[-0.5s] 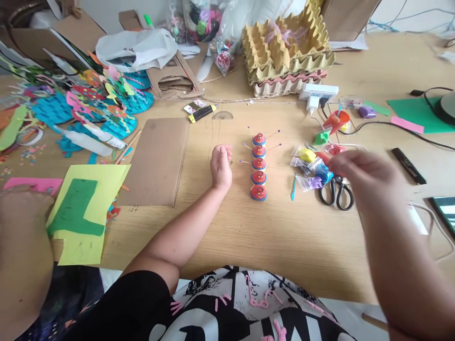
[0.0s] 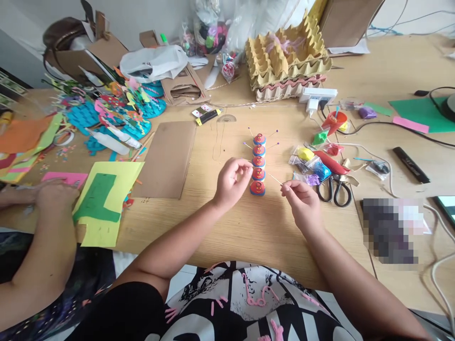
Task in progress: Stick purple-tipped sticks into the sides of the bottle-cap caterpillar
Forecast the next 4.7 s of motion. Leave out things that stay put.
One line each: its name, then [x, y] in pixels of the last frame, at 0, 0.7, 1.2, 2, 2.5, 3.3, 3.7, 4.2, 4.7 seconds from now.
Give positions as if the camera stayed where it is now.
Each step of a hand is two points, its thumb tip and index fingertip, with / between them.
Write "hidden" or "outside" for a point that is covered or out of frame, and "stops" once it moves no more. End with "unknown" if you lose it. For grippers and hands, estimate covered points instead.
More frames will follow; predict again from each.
thin wooden stick: [277, 181] [269, 193] [268, 200] [266, 200] [265, 198] [265, 200] [267, 194] [269, 187] [271, 179]
small clear bag of purple clay: [307, 179] [307, 179] [307, 179] [307, 179] [307, 179] [307, 179] [308, 181] [307, 175] [271, 187]
left hand: [252, 169]/[251, 168] [259, 191]/[258, 193] [262, 199]/[261, 201] [261, 201]/[262, 201] [256, 199]/[257, 202] [263, 199]/[262, 202] [252, 184]/[253, 184] [256, 188]/[258, 187] [258, 190]/[259, 181]
right hand: [283, 185]/[283, 188] [270, 202]/[271, 191] [273, 202]/[273, 205] [272, 202]/[271, 203] [275, 199]/[275, 200] [267, 203]/[264, 206] [306, 182]/[305, 171] [311, 174]/[306, 169] [275, 184]/[268, 178]

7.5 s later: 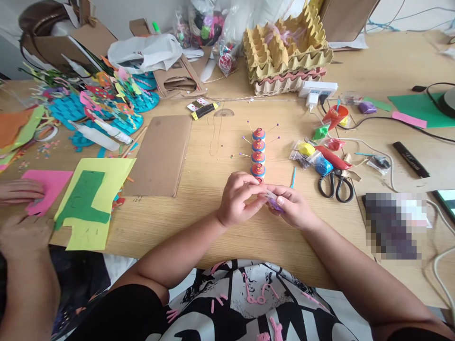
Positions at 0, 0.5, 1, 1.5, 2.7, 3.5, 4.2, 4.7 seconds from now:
thin wooden stick: [274, 174] [274, 174] [274, 174] [274, 174] hidden [265, 189] stops
small clear bag of purple clay: [274, 202] [271, 194] [273, 189] [270, 195] [306, 168] stops
left hand: [266, 197]/[266, 191] [267, 198]/[264, 199] [259, 187]/[262, 185] [268, 197]/[268, 191] [255, 178]/[254, 178] [258, 183]/[259, 183] [262, 188]/[259, 187] [260, 183]/[257, 183]
right hand: [276, 198]/[258, 192] [273, 196]/[265, 184] [269, 194]/[268, 180] [267, 201]/[263, 186] [301, 169]/[303, 162] [270, 195]/[262, 188] [268, 195]/[262, 192] [283, 180]/[264, 186]

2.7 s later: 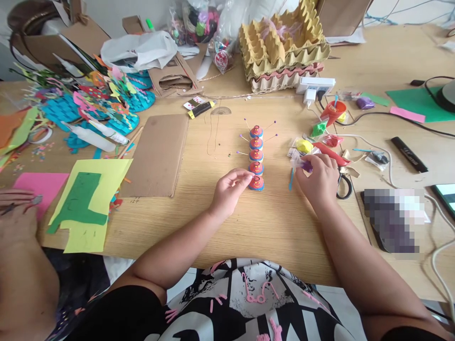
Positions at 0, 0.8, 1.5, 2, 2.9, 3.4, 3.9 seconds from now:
left hand: [252, 176]/[252, 176] [256, 181]/[257, 181] [260, 186]/[256, 185] [257, 182]/[254, 181] [258, 186]/[258, 180] [257, 183]/[258, 181] [262, 188]/[263, 188]
right hand: [299, 166]/[301, 159] [268, 193]/[260, 186] [265, 193]/[260, 190] [281, 178]/[262, 185] [266, 191]/[263, 190] [266, 191]/[263, 191] [263, 194]/[262, 199]

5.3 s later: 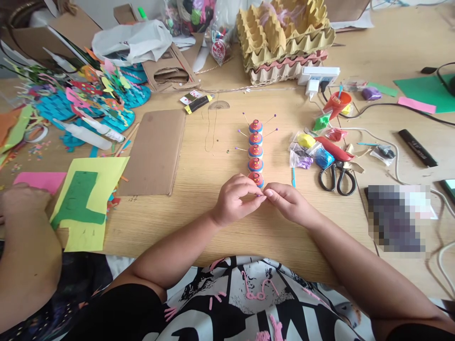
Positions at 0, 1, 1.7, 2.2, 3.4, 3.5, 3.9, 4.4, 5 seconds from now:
left hand: [264, 195]/[262, 197] [263, 193]/[272, 183] [264, 195]/[268, 184] [264, 194]/[265, 192] [259, 187]/[256, 187] [259, 187]/[257, 186] [257, 185]/[259, 185] [261, 190]/[258, 188] [268, 200]/[268, 198]
right hand: [264, 190]/[270, 204] [266, 189]/[267, 192] [267, 187]/[267, 195] [262, 192]/[260, 199] [265, 193]/[268, 195] [265, 191]/[264, 194] [266, 188]/[267, 199] [262, 195]/[268, 196] [255, 208]/[265, 206]

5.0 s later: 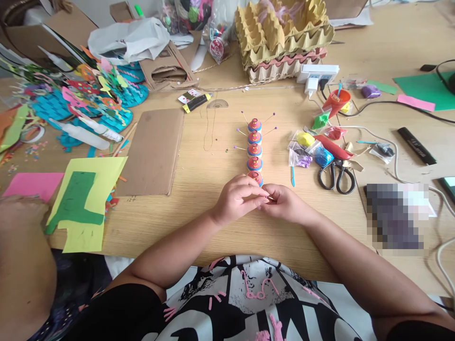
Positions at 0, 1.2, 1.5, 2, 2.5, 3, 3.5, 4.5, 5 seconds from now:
thin wooden stick: [269, 198] [264, 193] [261, 189] stops
left hand: [267, 200]/[267, 197] [256, 181]/[252, 185] [256, 182]/[256, 186] [256, 183]/[258, 184] [255, 184]/[254, 192] [260, 185]/[263, 184] [258, 183]/[259, 186] [255, 179]/[258, 183] [259, 184]/[260, 184]
right hand: [254, 207]/[264, 205] [267, 188]/[261, 199] [264, 192]/[265, 200] [263, 192]/[264, 200] [262, 194]/[266, 203] [266, 192]/[268, 201] stops

